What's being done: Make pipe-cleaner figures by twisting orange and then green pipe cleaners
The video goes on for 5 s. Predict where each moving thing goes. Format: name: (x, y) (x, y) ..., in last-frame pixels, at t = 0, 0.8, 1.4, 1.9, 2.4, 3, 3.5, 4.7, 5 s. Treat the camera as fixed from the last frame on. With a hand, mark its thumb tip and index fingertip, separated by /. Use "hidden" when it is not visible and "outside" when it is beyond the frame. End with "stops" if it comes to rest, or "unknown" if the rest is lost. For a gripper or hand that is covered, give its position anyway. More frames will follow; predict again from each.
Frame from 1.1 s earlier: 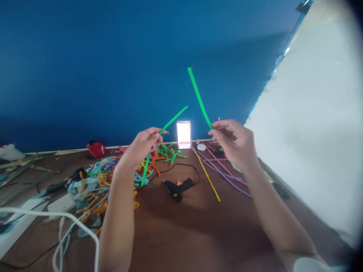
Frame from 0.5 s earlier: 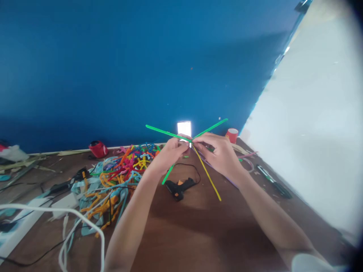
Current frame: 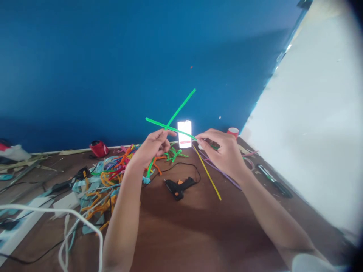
green pipe cleaner: (167, 127) (191, 135) (191, 137) (194, 137) (194, 138) (190, 135) (199, 134) (201, 146) (200, 149)
green pipe cleaner: (193, 138) (191, 139) (189, 139) (192, 139) (193, 139) (189, 139) (194, 142) (199, 147) (198, 150)
left hand: (172, 131)/(175, 137) (196, 145)/(196, 142) (192, 139)/(192, 142) (197, 143)/(198, 143) (197, 141)/(198, 139) (195, 140)/(196, 139) (201, 145)/(198, 144) (205, 149)/(204, 150) (201, 144)/(200, 151)
right hand: (200, 140)/(195, 142) (200, 141)/(190, 140) (202, 142)/(190, 142) (200, 141)/(193, 136) (200, 140)/(195, 135) (193, 146)/(191, 147) (197, 136)/(202, 142) (198, 138)/(200, 144) (197, 141)/(196, 141)

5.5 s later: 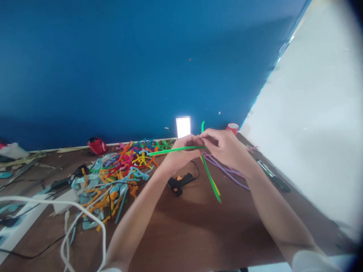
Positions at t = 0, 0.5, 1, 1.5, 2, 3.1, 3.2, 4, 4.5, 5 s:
green pipe cleaner: (202, 145) (199, 140) (191, 133) (191, 140) (194, 132) (199, 137) (201, 137) (202, 130) stops
green pipe cleaner: (200, 147) (197, 143) (189, 134) (190, 138) (193, 132) (196, 136) stops
left hand: (205, 151)/(203, 146) (200, 147)/(196, 139) (191, 133)/(190, 136) (193, 136)/(192, 144) (197, 136)/(196, 140) (197, 148)/(204, 149) (196, 147)/(203, 147) (199, 144)/(202, 142) (201, 144)/(199, 146) (201, 140)/(198, 137)
right hand: (204, 139)/(200, 144) (202, 137)/(196, 139) (199, 142)/(188, 134) (199, 141)/(190, 140) (195, 137)/(196, 140) (197, 137)/(199, 143) (198, 134)/(201, 142) (200, 133)/(205, 140) (199, 133)/(207, 140) (200, 132)/(203, 138)

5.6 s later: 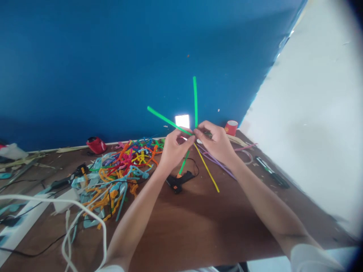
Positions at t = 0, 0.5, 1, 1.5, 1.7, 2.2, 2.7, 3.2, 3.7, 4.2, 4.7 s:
green pipe cleaner: (196, 128) (187, 126) (177, 135) (180, 136) (173, 135) (162, 131) (165, 137) (179, 138) (190, 136) (194, 137) (180, 123)
green pipe cleaner: (191, 134) (187, 133) (175, 138) (179, 136) (172, 136) (161, 133) (164, 138) (180, 145) (190, 137) (194, 138) (180, 123)
left hand: (194, 135)/(194, 134) (192, 131)/(191, 140) (194, 132)/(191, 135) (198, 137)/(196, 139) (193, 134)/(188, 133) (173, 121)/(170, 137) (174, 123)/(173, 140) (169, 123)/(169, 121) (190, 139)/(188, 144) (191, 138)/(184, 151) (179, 126)/(180, 136)
right hand: (195, 130)/(197, 135) (195, 139)/(189, 140) (192, 150)/(190, 154) (191, 156)/(191, 160) (187, 150)/(184, 153) (180, 148)/(181, 142) (183, 148)/(180, 147) (195, 139)/(193, 141) (198, 132)/(199, 134) (203, 127)/(203, 130) (200, 143)/(202, 145)

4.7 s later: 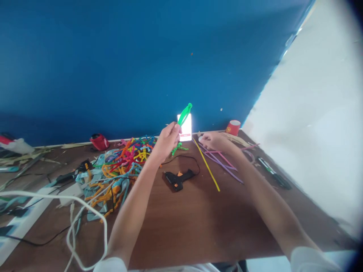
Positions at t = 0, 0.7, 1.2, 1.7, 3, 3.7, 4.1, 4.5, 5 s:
green pipe cleaner: (181, 122) (176, 118) (179, 122) (179, 122) (185, 120) (189, 124) (188, 127) (187, 130) (203, 153)
green pipe cleaner: (181, 122) (176, 118) (179, 122) (179, 122) (185, 120) (189, 124) (189, 128) (188, 131) (203, 153)
yellow pipe cleaner: (207, 165) (210, 152) (203, 146) (220, 156) (191, 129) (188, 128) (219, 171) (186, 133) (199, 144)
left hand: (180, 124)/(181, 134) (178, 123)/(178, 132) (180, 125)/(181, 133) (180, 125)/(181, 133) (183, 128)/(183, 134) (187, 129)/(187, 140) (184, 125)/(183, 142) (184, 127)/(176, 142) (202, 151)/(193, 159)
right hand: (202, 142)/(203, 144) (208, 139)/(208, 137) (203, 131)/(208, 119) (212, 140)/(208, 136) (200, 136)/(193, 137) (195, 133)/(193, 138) (195, 136)/(190, 137) (196, 136)/(190, 139) (198, 140)/(199, 146)

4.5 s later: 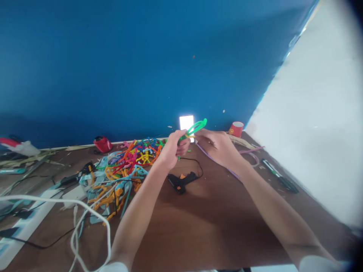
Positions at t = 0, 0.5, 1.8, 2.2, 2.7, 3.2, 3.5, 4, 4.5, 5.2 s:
green pipe cleaner: (190, 132) (207, 155) (206, 158) (200, 138) (206, 135) (199, 147) (199, 134) (206, 144) (206, 143) (201, 132)
green pipe cleaner: (191, 133) (207, 155) (206, 158) (200, 138) (206, 135) (199, 147) (199, 134) (206, 144) (206, 143) (201, 132)
yellow pipe cleaner: (192, 137) (202, 148) (209, 146) (199, 142) (202, 139) (201, 146) (198, 141) (200, 143) (202, 141) (199, 140)
left hand: (187, 130)/(180, 144) (205, 154)/(196, 162) (204, 160)/(194, 167) (199, 141)/(194, 151) (204, 138)/(195, 151) (199, 149)/(190, 157) (195, 138)/(191, 147) (201, 145)/(185, 154) (203, 141)/(200, 156) (197, 132)/(195, 147)
right hand: (200, 138)/(193, 141) (202, 142)/(202, 148) (205, 148)/(207, 153) (204, 145)/(204, 150) (206, 147)/(204, 146) (202, 146)/(203, 150) (202, 147)/(201, 152) (202, 144)/(203, 145) (205, 142)/(204, 142) (199, 148)/(203, 154)

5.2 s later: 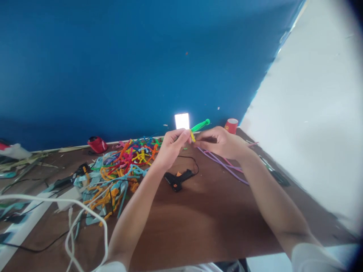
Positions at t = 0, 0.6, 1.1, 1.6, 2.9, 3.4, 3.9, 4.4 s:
green pipe cleaner: (194, 129) (199, 146) (194, 133) (197, 134) (204, 154) (196, 136) (204, 154) (198, 136)
green pipe cleaner: (194, 129) (199, 146) (194, 133) (197, 134) (204, 154) (196, 136) (204, 154) (198, 136)
yellow pipe cleaner: (193, 138) (196, 141) (191, 139) (196, 137) (200, 148) (193, 141) (199, 153) (194, 142)
left hand: (190, 130)/(189, 144) (192, 146)/(191, 153) (183, 142)/(190, 143) (196, 137)/(192, 149) (204, 154)/(188, 160) (197, 140)/(193, 149) (200, 161)/(190, 166) (197, 144)/(193, 151)
right hand: (193, 145)/(197, 151) (198, 139)/(197, 145) (196, 143)/(195, 150) (202, 139)/(204, 144) (202, 143)/(204, 148) (199, 146)/(199, 154) (200, 149)/(203, 151) (198, 147)/(202, 154)

